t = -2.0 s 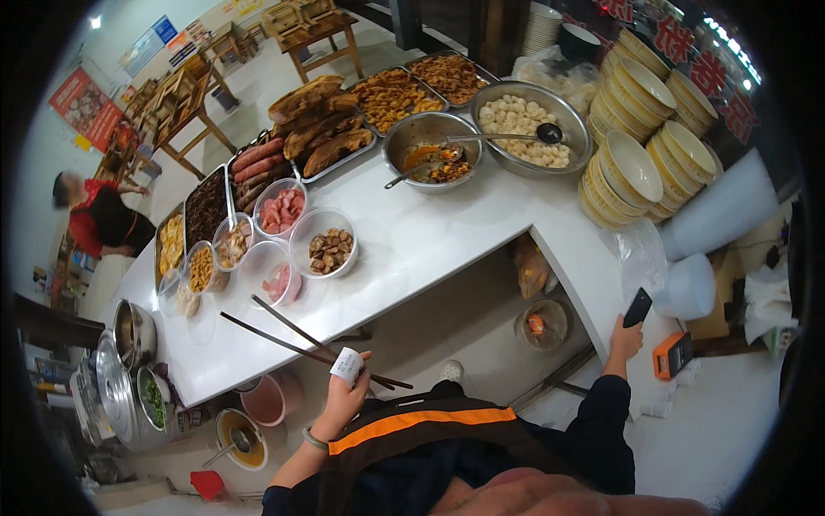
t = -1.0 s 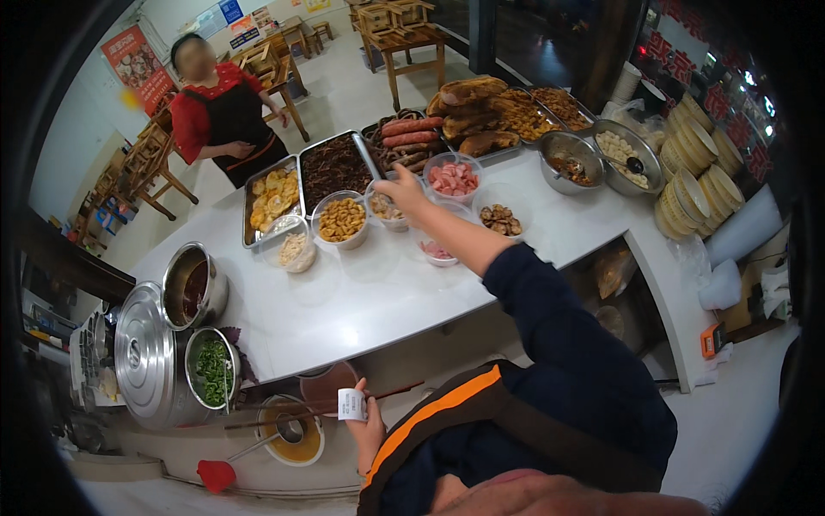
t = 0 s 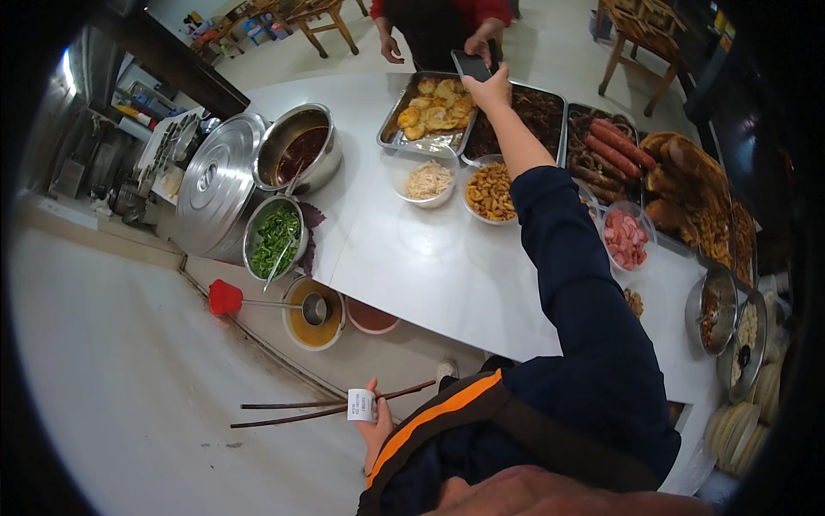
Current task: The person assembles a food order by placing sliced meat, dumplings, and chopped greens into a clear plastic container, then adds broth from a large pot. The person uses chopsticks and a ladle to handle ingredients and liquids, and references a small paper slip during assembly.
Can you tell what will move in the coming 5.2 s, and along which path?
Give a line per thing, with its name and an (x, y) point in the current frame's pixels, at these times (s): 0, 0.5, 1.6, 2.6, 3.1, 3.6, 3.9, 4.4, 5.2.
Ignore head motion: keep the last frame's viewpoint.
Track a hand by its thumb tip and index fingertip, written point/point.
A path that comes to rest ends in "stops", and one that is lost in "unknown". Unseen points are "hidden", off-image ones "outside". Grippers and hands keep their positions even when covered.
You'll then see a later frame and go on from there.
black smartphone: (470, 67) (405, 65) hidden hidden hidden hidden hidden hidden hidden
pair of long wooden chopsticks: (331, 406) (307, 407) (221, 345) (203, 253) (193, 261) (197, 253) (178, 238) (173, 232) (169, 208)
small white paper slip: (361, 405) (339, 406) (235, 371) (205, 302) (204, 314) (194, 283) (179, 268) (184, 270) (162, 229)
left hand: (384, 400)/(374, 383) (361, 400)/(352, 383) (248, 381)/(248, 363) (210, 308)/(212, 305) (208, 320)/(211, 311) (198, 287)/(203, 284) (183, 270)/(188, 268) (187, 277)/(192, 272) (162, 233)/(167, 231)
right hand: (464, 78)/(506, 64) (399, 282)/(392, 279) (271, 397)/(271, 398) (205, 310)/(205, 317) (194, 312)/(194, 319) (189, 290)/(189, 301) (176, 279)/(175, 288) (170, 279)/(172, 284) (163, 251)/(166, 251)

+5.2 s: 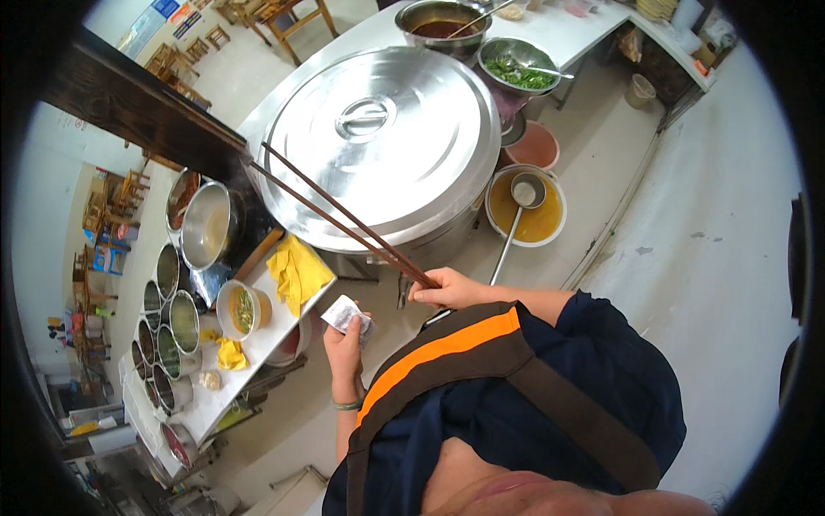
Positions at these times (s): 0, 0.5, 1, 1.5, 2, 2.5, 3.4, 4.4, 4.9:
pair of long wooden chopsticks: (346, 219) (362, 200) (434, 162) (409, 176) (400, 185) (415, 169) (310, 233) (254, 277) (224, 294)
small white paper slip: (344, 316) (407, 288) (454, 273) (450, 289) (445, 296) (452, 285) (367, 304) (304, 340) (267, 356)
left hand: (356, 316)/(356, 305) (414, 294)/(413, 285) (457, 287)/(454, 270) (434, 343)/(431, 329) (419, 372)/(418, 360) (433, 350)/(432, 342) (377, 315)/(371, 301) (307, 351)/(309, 340) (267, 364)/(270, 355)
right hand: (417, 297)/(414, 300) (438, 290)/(427, 286) (480, 277)/(478, 273) (469, 283)/(468, 281) (464, 290)/(462, 287) (470, 280)/(469, 276) (396, 320)/(392, 313) (324, 347)/(325, 339) (284, 366)/(285, 359)

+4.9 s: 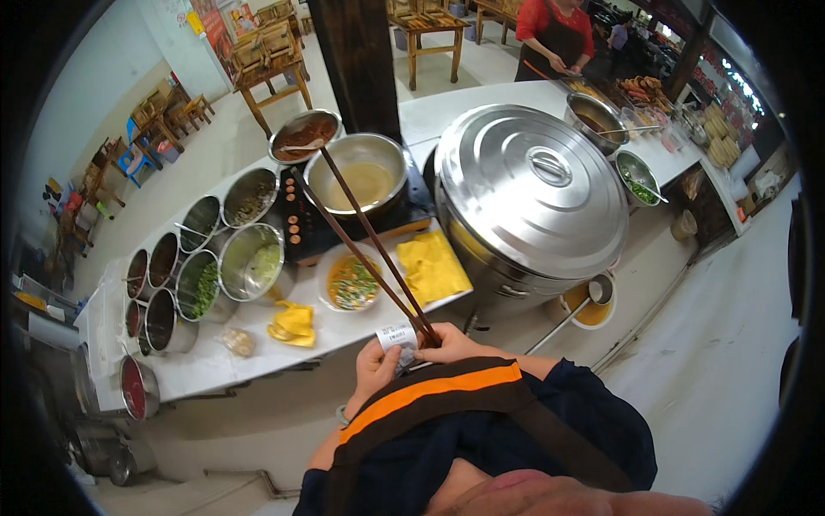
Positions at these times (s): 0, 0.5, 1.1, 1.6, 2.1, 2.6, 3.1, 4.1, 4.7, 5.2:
pair of long wooden chopsticks: (371, 250) (312, 271) (326, 265) (333, 258) (335, 255) (328, 248) (304, 267) (268, 315) (310, 315) (327, 298)
small white paper slip: (397, 341) (326, 353) (318, 347) (326, 348) (328, 347) (318, 336) (276, 337) (251, 322) (269, 316) (281, 321)
left hand: (397, 350)/(403, 341) (332, 367)/(341, 356) (319, 351)/(333, 340) (310, 337)/(319, 327) (293, 327)/(304, 312) (321, 351)/(333, 326) (289, 345)/(290, 313) (266, 347)/(278, 310) (277, 330)/(297, 293) (294, 350)/(314, 311)
right hand: (417, 357)/(418, 350) (342, 379)/(348, 375) (347, 371)/(351, 368) (360, 363)/(363, 360) (359, 361)/(362, 358) (349, 357)/(352, 353) (337, 354)/(339, 353) (342, 363)/(342, 363) (346, 327)/(340, 301) (371, 293)/(355, 288)

